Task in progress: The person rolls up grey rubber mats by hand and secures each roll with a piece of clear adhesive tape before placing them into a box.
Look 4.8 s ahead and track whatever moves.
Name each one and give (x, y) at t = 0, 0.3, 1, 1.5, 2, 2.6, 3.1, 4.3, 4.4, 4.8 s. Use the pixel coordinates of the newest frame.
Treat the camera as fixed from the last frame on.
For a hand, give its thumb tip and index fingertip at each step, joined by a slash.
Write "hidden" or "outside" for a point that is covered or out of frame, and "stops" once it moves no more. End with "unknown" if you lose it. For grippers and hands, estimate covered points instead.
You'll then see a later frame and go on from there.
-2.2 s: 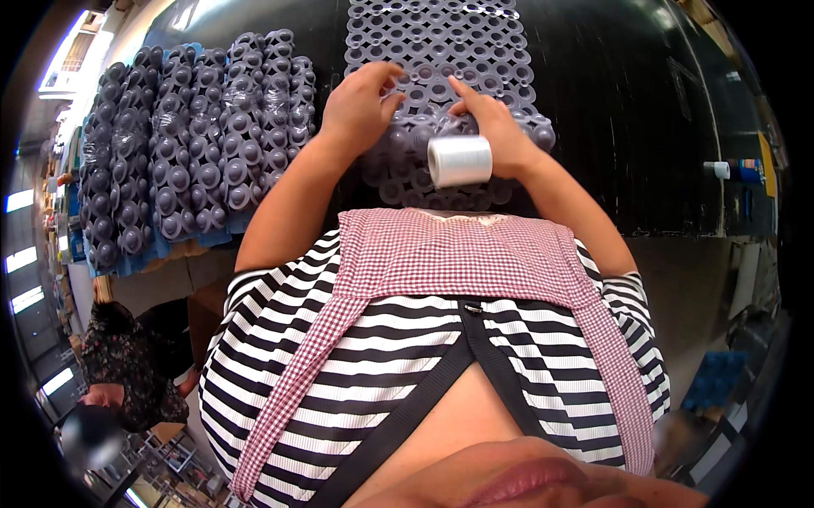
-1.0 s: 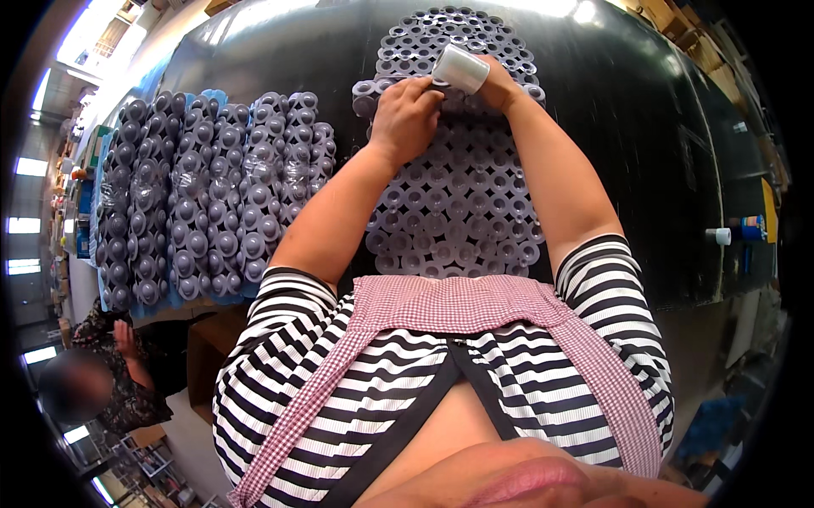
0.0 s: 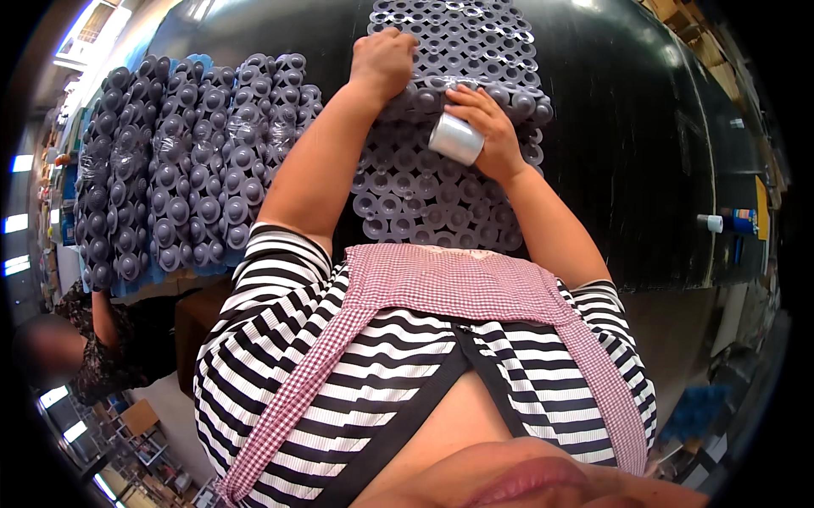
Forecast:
roll of clear tape: (457, 138) (463, 38) (447, 56) (596, 202) (594, 230) (588, 229) (590, 237) stops
grey rubber mat: (452, 100) (448, 67) (444, 41) (451, 38) (61, 169) (69, 172) stops
grey rubber mat: (432, 124) (432, 124) (432, 124) (432, 124) (432, 124) (432, 124) (450, 150) (450, 155) (450, 154) (450, 147)
left hand: (413, 52)/(413, 45) (432, 89)/(436, 56) (443, 52)/(458, 34) (450, 40)/(463, 26) (75, 115)/(50, 110) (145, 127)/(133, 108) (420, 258)/(424, 244) (424, 236)/(429, 215) (422, 233)/(429, 208) (425, 204)/(418, 189)
right hand: (450, 135)/(448, 107) (458, 36)/(449, 36) (451, 54)/(446, 47) (599, 200)/(591, 188) (600, 227)/(599, 226) (605, 215)/(613, 207) (475, 265)/(479, 248) (474, 232)/(473, 222) (476, 222)/(476, 215) (473, 202)/(480, 188)

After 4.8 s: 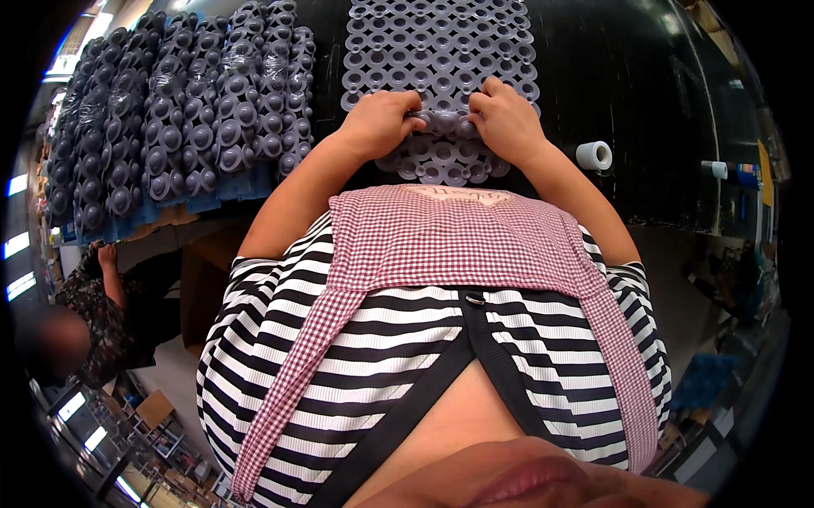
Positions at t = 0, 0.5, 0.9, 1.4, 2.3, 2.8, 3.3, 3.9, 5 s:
roll of clear tape: (594, 156) (594, 156) (594, 156) (594, 156) (594, 156) (594, 156) (594, 156) (594, 156) (603, 133)
grey rubber mat: (440, 61) (439, 59) (438, 52) (438, 43) outside outside (444, 12) (446, 113) (450, 102)
left hand: (420, 121)/(412, 108) (420, 110)/(412, 97) (421, 95)/(413, 81) (428, 77)/(428, 55) (452, 5)/outside outside outside (404, 120)/(414, 80) (444, 122)/(464, 92)
right hand: (469, 117)/(474, 103) (481, 112)/(477, 87) (479, 95)/(484, 83) (487, 66)/(489, 52) outside outside outside (494, 112)/(487, 79) (604, 128)/(601, 122)

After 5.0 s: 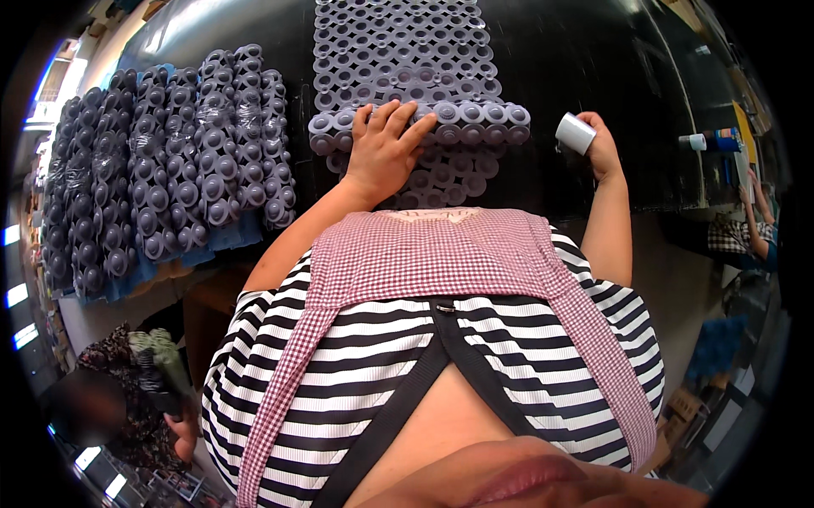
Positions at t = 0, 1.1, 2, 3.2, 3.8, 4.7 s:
roll of clear tape: (575, 133) (438, 199) (425, 145) (436, 131) outside (551, 88)
grey rubber mat: (422, 126) (429, 149) (417, 57) (418, 56) outside outside
left hand: (417, 150)/(432, 118) (409, 124)/(397, 109) (392, 72)/(386, 36) (392, 49)/(387, 40) (398, 20)/outside (405, 1)/outside
right hand: (576, 128)/(572, 122) (427, 182)/(441, 101) (422, 135)/(412, 94) (430, 124)/(422, 92) outside (555, 84)/(548, 78)

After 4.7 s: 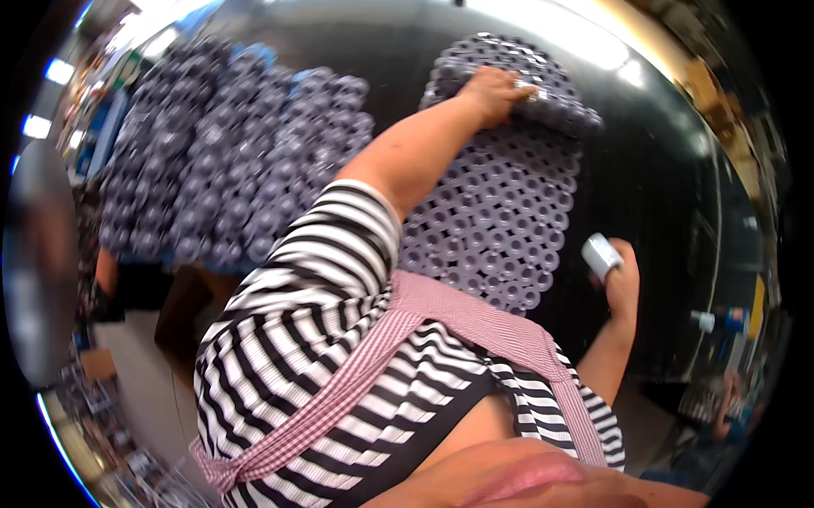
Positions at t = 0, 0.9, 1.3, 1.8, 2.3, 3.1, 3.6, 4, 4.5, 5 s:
roll of clear tape: (602, 255) (587, 290) (590, 296) (590, 296) hidden hidden (600, 292) (631, 312) (634, 322) (634, 322)
grey rubber mat: (519, 99) (366, 199) (372, 207) stops
grey rubber mat: (496, 178) (496, 178) (483, 177) (483, 175) (530, 203) (532, 219) (515, 191) (535, 226) (524, 253) (521, 243)
stack of grey rubber mats: hidden hidden (501, 239) (516, 235) (543, 251) (561, 326) (530, 395) stops
left hand: (518, 108)/(534, 89) (365, 218)/(360, 187) (428, 218)/(417, 181) (432, 227)/(424, 190) (484, 268)/(477, 221) (466, 267)/(469, 219) (439, 255)/(447, 221) (469, 342)/(486, 326) (481, 333)/(483, 329) (500, 311)/(498, 301)
right hand: (607, 255)/(604, 244) (599, 287)/(609, 282) (550, 220)/(539, 219) (538, 218)/(534, 213) (584, 257)/(579, 255) (602, 280)/(625, 266) (586, 293)/(604, 281) (625, 308)/(641, 300) (510, 352)/(515, 340) (519, 314)/(524, 303)

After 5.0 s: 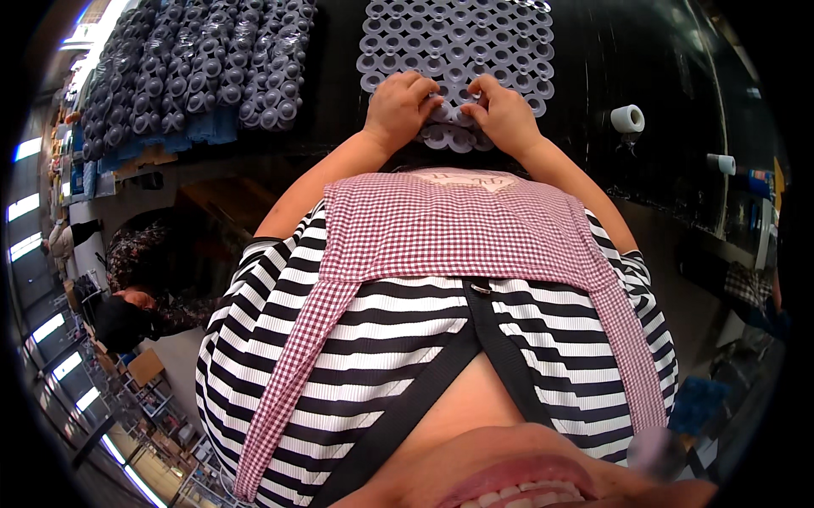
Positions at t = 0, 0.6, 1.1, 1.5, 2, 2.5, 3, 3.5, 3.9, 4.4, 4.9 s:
grey rubber mat: (455, 48) (457, 45) (457, 35) (459, 34) (455, 3) (454, 1) (462, 8) (456, 12) (462, 0) outside outside
left hand: (441, 103)/(434, 93) (424, 112)/(430, 99) (432, 83)/(424, 73) (428, 93)/(431, 75) (450, 53)/(440, 48) (444, 77)/(432, 56) (442, 35)/(438, 14) (449, 48)/(442, 14) (454, 7)/outside outside outside
right hand: (467, 106)/(473, 98) (470, 125)/(472, 109) (475, 84)/(474, 73) (477, 77)/(483, 71) (498, 66)/(495, 58) (497, 59)/(506, 58) (506, 37)/(505, 34) (505, 22)/(507, 14) (491, 41)/(494, 19) (479, 36)/(484, 4) outside

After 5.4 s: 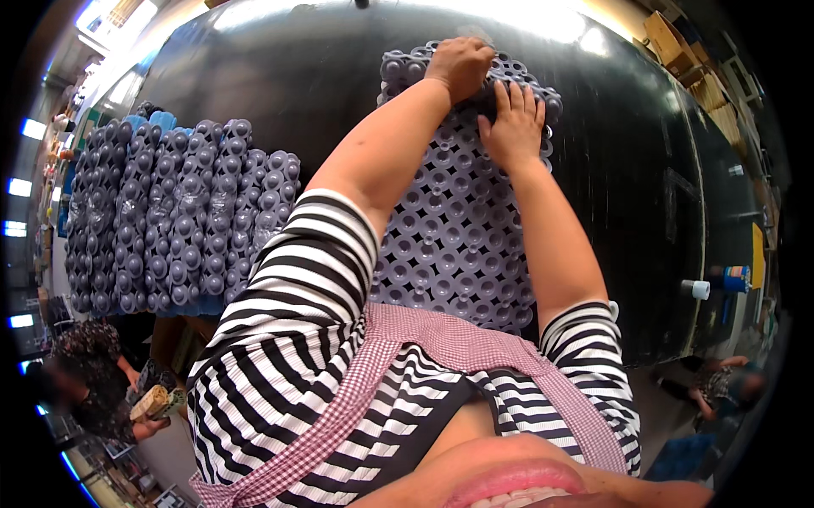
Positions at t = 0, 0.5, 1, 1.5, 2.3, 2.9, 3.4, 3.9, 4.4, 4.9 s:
roll of clear tape: (613, 310) (613, 310) (613, 310) (613, 310) (603, 284) (467, 277) (444, 376) (463, 247) (451, 316) (486, 120)
grey rubber mat: (473, 83) (475, 55) (481, 113) (459, 278) (458, 281) (447, 318) (451, 326) (446, 290) (465, 237) (465, 162)
left hand: (490, 76)/(487, 59) (452, 57)/(455, 38) (446, 125)/(466, 91) (435, 291)/(460, 265) (427, 297)/(453, 270) (439, 323)/(434, 289) (456, 282)/(444, 269) (417, 322)/(424, 309) (427, 243)/(436, 193) (444, 181)/(454, 157)
right hand: (482, 116)/(500, 82) (508, 75)/(499, 39) (554, 142)/(551, 103) (494, 293)/(491, 258) (605, 286)/(604, 276) (462, 270)/(454, 265) (433, 362)/(492, 309) (458, 239)/(457, 202) (450, 313)/(451, 279) (481, 117)/(472, 118)

